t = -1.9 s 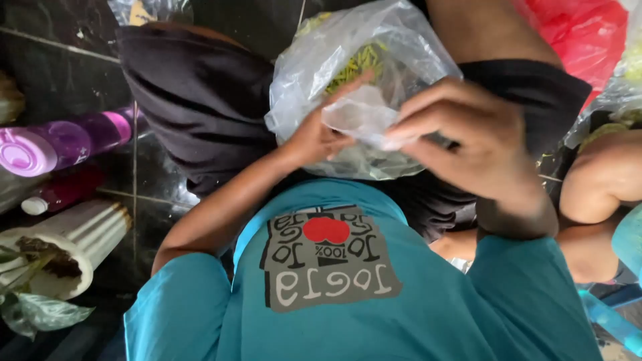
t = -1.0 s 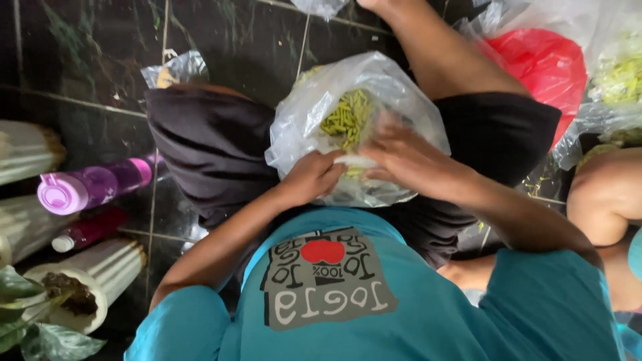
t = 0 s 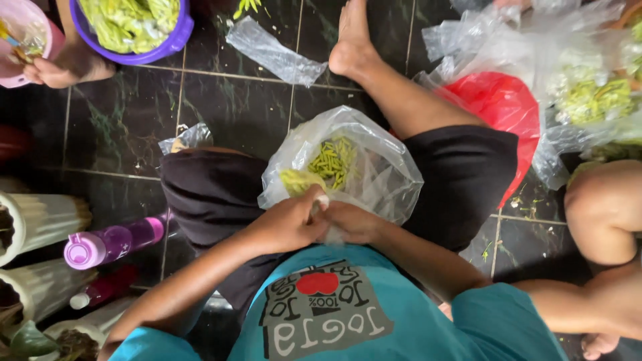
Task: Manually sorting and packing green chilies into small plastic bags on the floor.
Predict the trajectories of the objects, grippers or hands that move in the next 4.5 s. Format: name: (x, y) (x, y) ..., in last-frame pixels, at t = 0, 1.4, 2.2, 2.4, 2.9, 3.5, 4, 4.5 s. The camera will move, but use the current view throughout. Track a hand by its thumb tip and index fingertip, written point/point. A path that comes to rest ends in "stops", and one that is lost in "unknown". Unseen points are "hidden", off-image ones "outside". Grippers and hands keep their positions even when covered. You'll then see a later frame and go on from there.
small clear plastic bag: (309, 191) (324, 201) (330, 206) (334, 219) (327, 189) (326, 186) (332, 197) (323, 188)
left hand: (330, 225)/(322, 210) (328, 211)/(343, 185) (327, 215)/(343, 189) (329, 232)/(349, 224) (329, 221)/(336, 225) (329, 206)/(319, 229) (322, 213)/(319, 227) (319, 204)/(317, 219)
right hand: (317, 210)/(314, 219) (330, 211)/(333, 192) (335, 203)/(341, 200) (340, 221)/(346, 223) (336, 200)/(362, 193) (339, 206)/(332, 200) (334, 218)/(336, 220) (326, 212)/(333, 209)

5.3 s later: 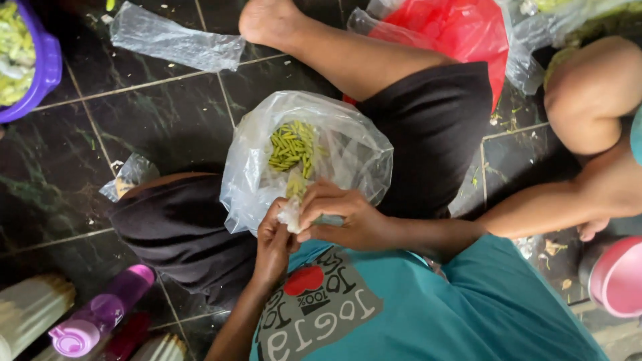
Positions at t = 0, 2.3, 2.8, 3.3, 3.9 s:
small clear plastic bag: hidden hidden hidden (301, 16) (225, 193)
left hand: (292, 216)/(297, 216) (279, 212)/(295, 204) (276, 214)/(290, 204) (263, 214)/(277, 214) (267, 230)/(268, 211)
right hand: (299, 232)/(296, 232) (397, 38)/(400, 36) unknown

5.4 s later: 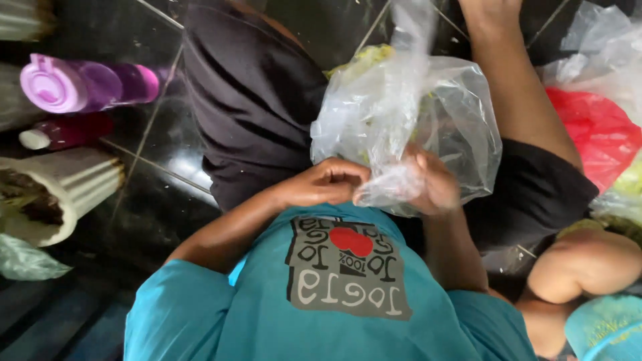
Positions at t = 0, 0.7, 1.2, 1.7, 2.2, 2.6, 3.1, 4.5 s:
small clear plastic bag: (399, 110) (324, 87) (308, 92) (296, 89) (292, 91) (309, 99) (315, 103) (310, 97)
large clear plastic bag of green chilies: (409, 130) (409, 130) (401, 133) (397, 132) (396, 131) (417, 128) stops
left hand: (359, 191)/(367, 202) (348, 160)/(349, 168) (336, 152)/(337, 167) (322, 146)/(319, 163) (330, 148)/(322, 163) (324, 141)/(320, 153) (332, 142)/(327, 155) (338, 154)/(341, 163)
right hand: (413, 154)/(409, 167) (370, 156)/(369, 129) (442, 111)/(482, 75) (446, 104)/(457, 99) (447, 114)/(463, 87) (457, 146)/(467, 128) (371, 153)/(369, 131) (379, 86)/(375, 66)

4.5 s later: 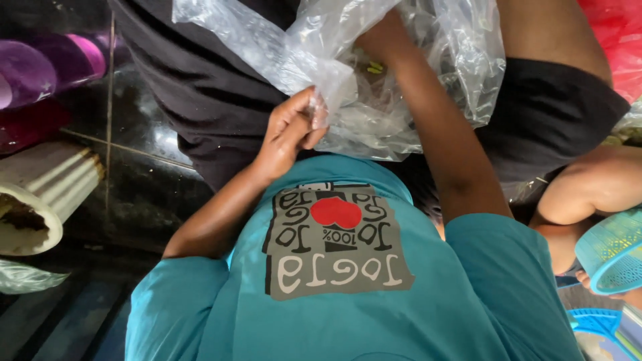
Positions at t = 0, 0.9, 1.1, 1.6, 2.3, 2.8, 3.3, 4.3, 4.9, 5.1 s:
small clear plastic bag: (269, 52) (300, 50) (317, 46) (308, 48) (329, 52) (308, 50) (324, 55) (332, 69) (342, 94) (346, 94)
handful of green chilies: hidden hidden hidden hidden hidden (428, 75) (420, 90) (428, 97) (420, 115) (422, 127)
left hand: (315, 118)/(320, 129) (346, 119)/(346, 138) (360, 126)/(358, 139) (351, 123)/(354, 128) (374, 128)/(378, 139) (369, 116)/(370, 125) (380, 122)/(385, 120) (381, 128)/(385, 130) (384, 136)/(398, 118) (383, 136)/(387, 124)
right hand: (359, 20)/outside (404, 86)/(396, 75) (390, 130)/(373, 117) (409, 41)/(400, 35) (356, 45)/(358, 15) (407, 79)/(413, 64) (417, 80)/(417, 74) (414, 125)/(419, 74) (399, 136)/(410, 101) (413, 137)/(410, 108)

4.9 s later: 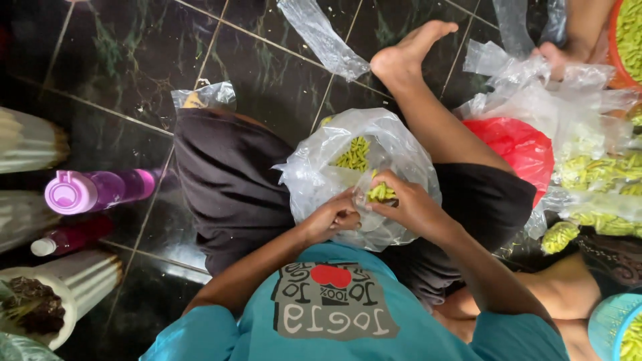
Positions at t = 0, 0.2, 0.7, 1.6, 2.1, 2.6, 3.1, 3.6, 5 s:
small clear plastic bag: (326, 183) (328, 181) (344, 188) (340, 194) (345, 195) (343, 181) (346, 180) (345, 176) (349, 168)
handful of green chilies: (381, 192) (381, 195) (388, 199) (366, 211) (355, 218) (352, 211) (349, 209) (347, 204) hidden
handful of green chilies: hidden hidden hidden hidden hidden hidden hidden (380, 176) (358, 185)
left hand: (359, 209)/(367, 196) (358, 207)/(359, 199) (369, 220)/(386, 203) (351, 234)/(367, 227) (343, 229)/(357, 214) (336, 221)/(341, 214) (334, 214)/(343, 205) (336, 212)/(348, 202) (341, 203)/(343, 195)
right hand: (369, 207)/(373, 183) (376, 202)/(371, 185) (390, 210)/(377, 167) (373, 233)/(353, 201) (353, 227)/(343, 196) (364, 161)/(356, 151) (365, 162)/(363, 154) (376, 178)/(375, 169) (362, 191)/(358, 173)

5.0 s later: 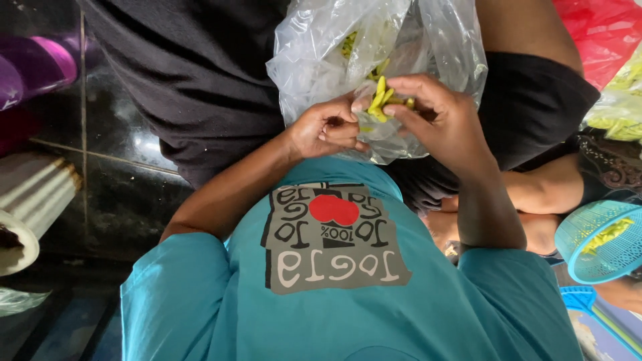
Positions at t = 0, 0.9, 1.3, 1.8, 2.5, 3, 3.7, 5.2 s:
small clear plastic bag: (371, 65) (383, 57) (388, 60) (375, 61) (361, 75) (361, 83) (354, 116) (368, 97)
handful of green chilies: (385, 99) (396, 92) (395, 97) (395, 100) (359, 89) (358, 94) (348, 81) (351, 75)
left hand: (354, 119)/(358, 108) (357, 114)/(360, 106) (367, 116)/(390, 101) (379, 118)/(384, 123) (360, 123)/(371, 114) (361, 135)/(368, 133) (342, 159)/(334, 168) (369, 126)/(377, 130)
right hand: (391, 110)/(388, 80) (401, 96)/(398, 77) (407, 98)/(395, 84) (397, 105)/(391, 86) (381, 109)/(376, 92) (377, 115)/(383, 102) (377, 40)/(366, 25) (387, 136)/(376, 101)

